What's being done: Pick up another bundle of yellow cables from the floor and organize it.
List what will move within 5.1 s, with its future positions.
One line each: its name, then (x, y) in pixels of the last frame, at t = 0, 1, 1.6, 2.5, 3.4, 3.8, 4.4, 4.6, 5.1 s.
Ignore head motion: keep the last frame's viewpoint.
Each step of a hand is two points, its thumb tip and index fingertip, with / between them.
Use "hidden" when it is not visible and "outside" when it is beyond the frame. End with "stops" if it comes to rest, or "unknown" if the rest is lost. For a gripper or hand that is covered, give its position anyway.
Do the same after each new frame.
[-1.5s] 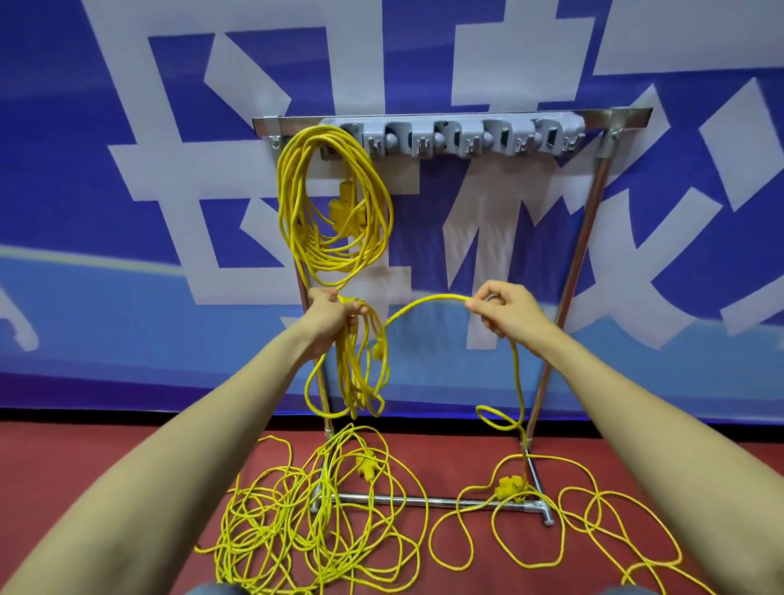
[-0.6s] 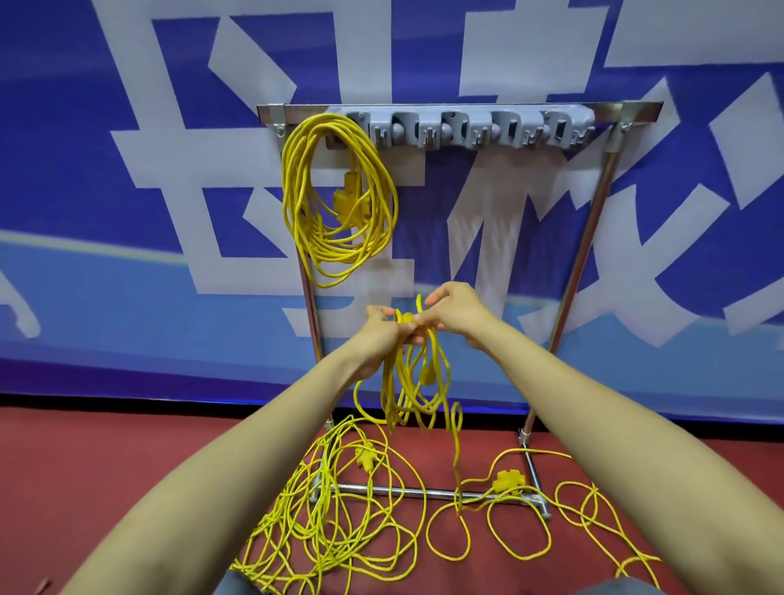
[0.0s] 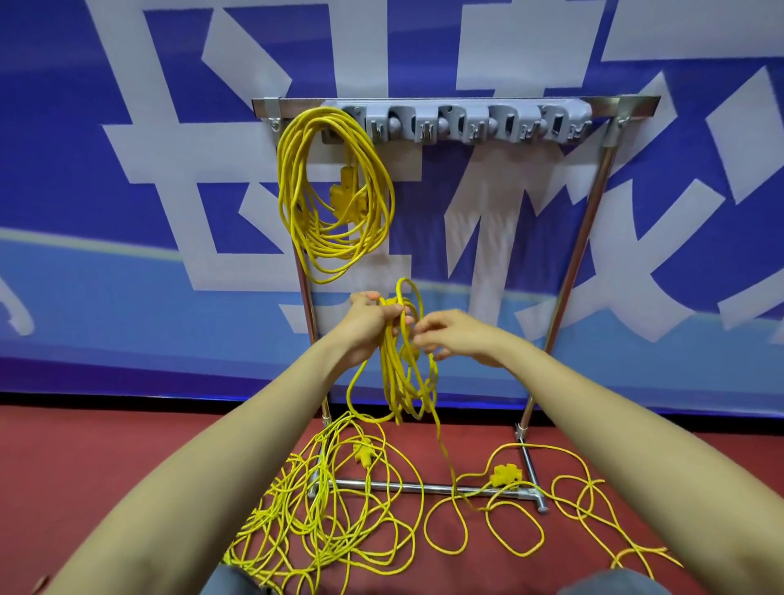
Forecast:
yellow extension cord: (404, 356) (392, 333) (400, 317) (351, 363) (410, 363) (398, 359) (389, 361) (404, 368) (400, 365)
left hand: (398, 308)/(380, 293) (381, 282)/(365, 273) (388, 258)/(379, 251) (361, 315)/(352, 304) (403, 323)/(393, 314) (386, 319)/(379, 313) (385, 325)/(375, 317) (398, 326)/(387, 320) (396, 320)/(387, 313)
right hand: (414, 340)/(411, 339) (398, 345)/(404, 335) (462, 351)/(448, 348) (486, 343)/(487, 347) (419, 369)/(414, 361) (426, 333)/(422, 329) (421, 320)/(411, 308) (410, 322)/(402, 312) (412, 301)/(410, 298)

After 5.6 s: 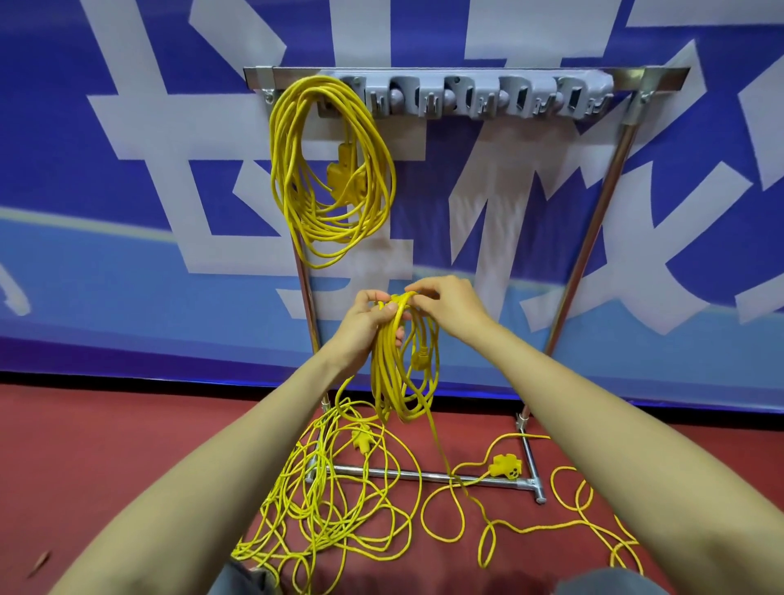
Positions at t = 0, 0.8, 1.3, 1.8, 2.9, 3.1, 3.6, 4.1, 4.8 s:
yellow extension cord: (403, 359) (403, 368) (401, 359) (400, 355) (379, 356) (379, 355) (386, 359) (391, 364) (383, 324)
left hand: (396, 305)/(388, 300) (410, 322)/(408, 313) (396, 298)/(405, 298) (387, 287)/(398, 291) (340, 292)/(349, 294) (340, 291)/(347, 294) (350, 304)/(361, 302) (387, 307)/(395, 299) (363, 273)/(367, 261)
right hand: (412, 293)/(406, 289) (432, 338)/(430, 316) (439, 315)/(439, 327) (450, 327)/(445, 336) (428, 346)/(438, 349) (410, 360)/(430, 356) (439, 341)/(443, 345) (429, 357)/(436, 338) (380, 381)/(393, 348)

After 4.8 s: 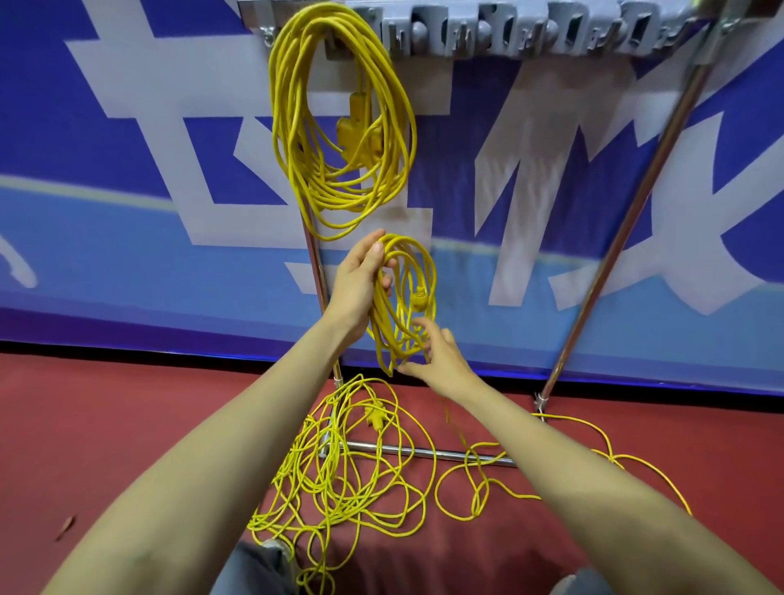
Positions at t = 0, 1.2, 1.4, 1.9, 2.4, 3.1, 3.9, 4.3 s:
yellow extension cord: (401, 303) (399, 302) (398, 305) (400, 326) (402, 334) (397, 349) (389, 338) (388, 324)
left hand: (380, 246)/(384, 232) (357, 228)/(383, 221) (353, 232)/(382, 224) (370, 270)/(383, 261) (382, 276)/(392, 263) (386, 296)/(396, 282) (364, 277)/(365, 267) (350, 263)/(357, 255)
right hand: (397, 365)/(410, 329) (473, 371)/(480, 373) (485, 359)/(489, 357) (472, 320)/(473, 324) (453, 297)/(451, 294) (419, 283)/(433, 282) (416, 370)/(405, 363) (438, 395)/(441, 390)

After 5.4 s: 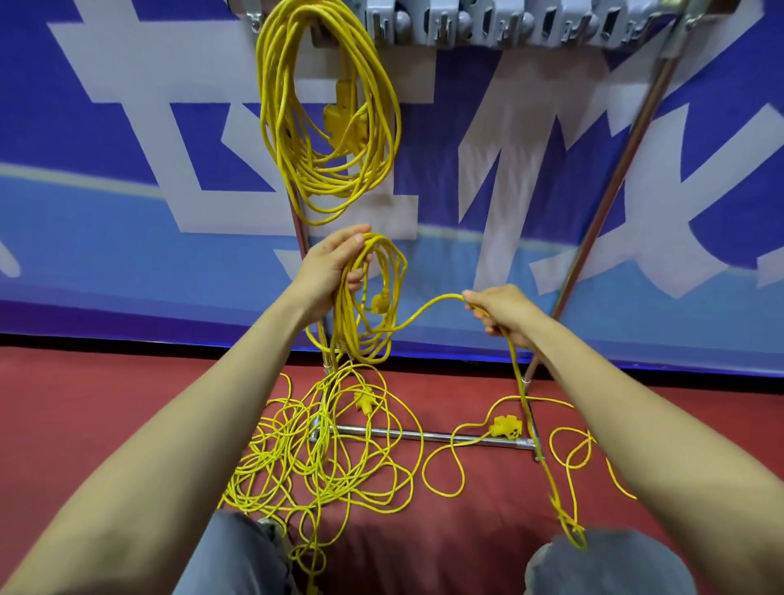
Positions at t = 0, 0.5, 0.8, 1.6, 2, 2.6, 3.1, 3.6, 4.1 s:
yellow extension cord: (365, 302) (363, 314) (393, 339) (386, 337) (372, 327) (348, 294) (374, 326) (405, 331) (401, 322)
left hand: (361, 238)/(370, 227) (365, 255)/(368, 244) (390, 275)/(393, 263) (398, 278)/(401, 258) (374, 266)/(373, 249) (352, 232)/(345, 211) (381, 260)/(378, 241) (396, 252)/(399, 252) (381, 239)/(399, 244)
right hand: (463, 298)/(467, 307) (426, 313)/(430, 322) (408, 296)/(409, 281) (402, 266)/(433, 292) (449, 289)/(440, 293) (466, 264)/(479, 283) (455, 244)/(448, 247) (422, 268)/(410, 246) (392, 282)/(389, 270)

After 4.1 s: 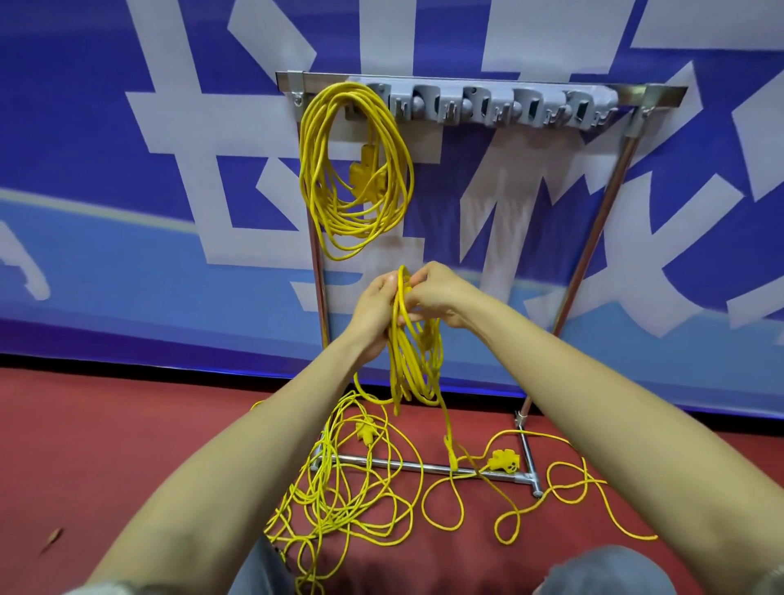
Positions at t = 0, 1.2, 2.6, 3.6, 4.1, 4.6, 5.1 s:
yellow extension cord: (413, 343) (357, 328) (407, 337) (390, 310) (393, 306) (400, 297) (385, 340)
left hand: (398, 273)/(412, 278) (369, 284)/(371, 271) (395, 268)/(410, 275) (367, 247)/(376, 235) (380, 247)/(387, 229) (371, 228)/(384, 220) (386, 278)/(401, 271)
right hand: (407, 308)/(405, 298) (466, 282)/(462, 281) (397, 281)/(397, 263) (441, 363)/(437, 350) (411, 366)/(408, 346) (438, 376)/(438, 391) (475, 337)/(479, 333)

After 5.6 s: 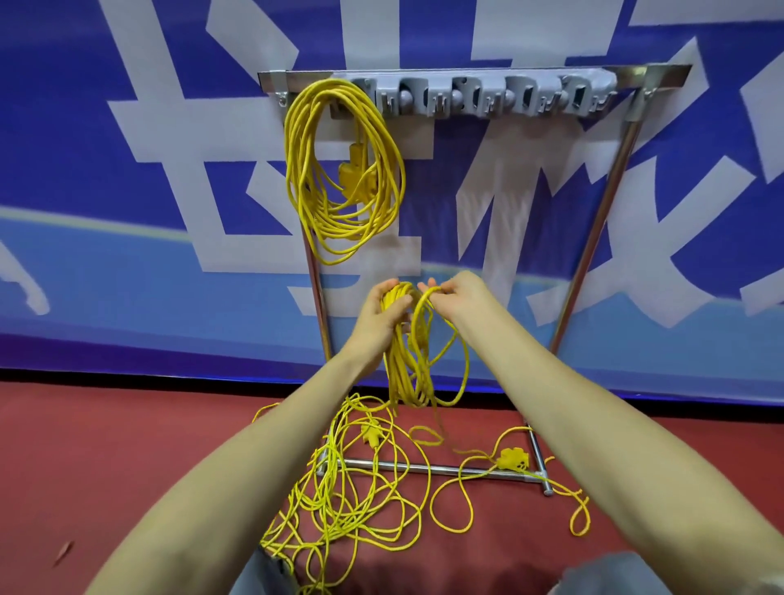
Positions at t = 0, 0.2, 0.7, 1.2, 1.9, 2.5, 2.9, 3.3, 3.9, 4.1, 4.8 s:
yellow extension cord: (414, 348) (419, 353) (402, 354) (413, 353) (408, 339) (410, 357) (416, 354) (403, 363) (411, 376) (425, 374) (427, 369)
left hand: (410, 298)/(400, 283) (419, 301)/(415, 290) (403, 294)/(402, 282) (403, 296)/(409, 286) (400, 271)/(405, 259) (405, 285)/(406, 276) (401, 288)/(409, 283) (411, 296)/(414, 291) (423, 327)/(410, 297) (425, 325)/(421, 292) (425, 314)/(444, 294)
right hand: (444, 290)/(441, 279) (449, 286)/(450, 280) (426, 317)/(429, 312) (430, 252)/(431, 256) (446, 308)/(446, 326) (417, 303)/(416, 298) (423, 282)/(426, 286) (428, 302)/(424, 298) (431, 338)/(432, 314) (441, 331)/(437, 314) (441, 327)/(452, 319)

